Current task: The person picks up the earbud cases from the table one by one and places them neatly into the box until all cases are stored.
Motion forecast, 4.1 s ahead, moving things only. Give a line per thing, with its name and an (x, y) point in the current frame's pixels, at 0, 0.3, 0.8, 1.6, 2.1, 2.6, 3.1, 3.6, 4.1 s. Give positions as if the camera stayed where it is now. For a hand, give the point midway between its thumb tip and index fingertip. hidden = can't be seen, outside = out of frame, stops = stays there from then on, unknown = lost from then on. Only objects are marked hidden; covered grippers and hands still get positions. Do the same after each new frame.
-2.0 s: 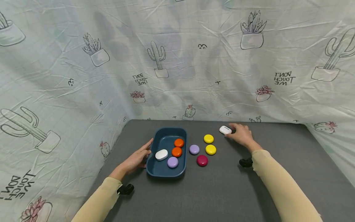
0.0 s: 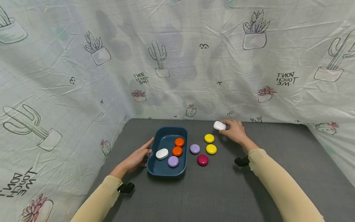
white rectangular earbud case: (220, 126) (203, 124) (181, 132) (169, 142) (168, 149) stops
right hand: (219, 127) (203, 126) (180, 134) (168, 144) (170, 139) (180, 136) (194, 133) (203, 131) (208, 132)

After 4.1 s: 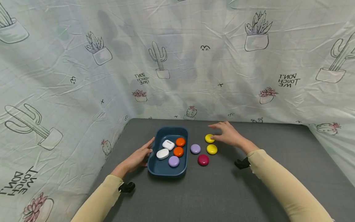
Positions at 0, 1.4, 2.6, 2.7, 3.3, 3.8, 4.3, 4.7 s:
round yellow earbud case: (210, 138) (213, 145) (212, 143) (212, 142) (204, 139) (186, 147) (173, 157) (170, 167)
left hand: (151, 145) (152, 156) stops
right hand: (209, 133) (213, 144) (211, 144) (211, 143) (202, 140) (185, 149) (171, 160) (168, 169)

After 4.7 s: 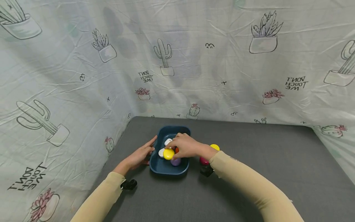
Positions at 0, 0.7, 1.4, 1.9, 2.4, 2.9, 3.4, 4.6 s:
round yellow earbud case: (169, 154) (167, 165) stops
right hand: (166, 156) (170, 150) (184, 140) (198, 136) (207, 140) (211, 142) (214, 147) (215, 150)

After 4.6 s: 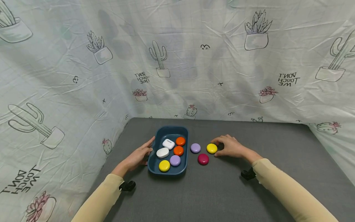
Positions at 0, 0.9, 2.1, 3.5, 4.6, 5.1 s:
round yellow earbud case: (212, 148) (212, 148) (212, 148) (186, 140) (176, 168) (179, 171)
right hand: (212, 150) (211, 150) (210, 149) (184, 142) (173, 159) (180, 149)

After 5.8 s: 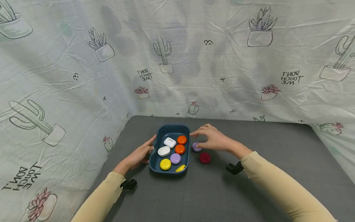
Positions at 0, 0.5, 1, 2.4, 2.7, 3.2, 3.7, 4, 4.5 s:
round crimson earbud case: (205, 158) (205, 158) (205, 158) (204, 159) (204, 159) (204, 159) (206, 157) (206, 149) (196, 138)
right hand: (192, 143) (201, 145) (205, 154) (203, 161) (203, 161) (203, 162) (204, 159) (204, 151) (195, 140)

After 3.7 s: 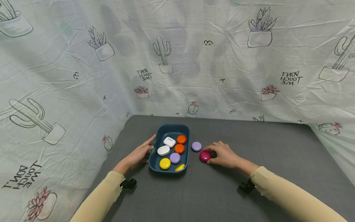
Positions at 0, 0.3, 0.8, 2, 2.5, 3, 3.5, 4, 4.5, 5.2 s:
round crimson earbud case: (205, 156) (205, 148) (196, 137) (179, 133) (177, 134) stops
right hand: (204, 158) (204, 150) (194, 139) (177, 134) (175, 133) (177, 133) (179, 132) (187, 131) (194, 136) (197, 146)

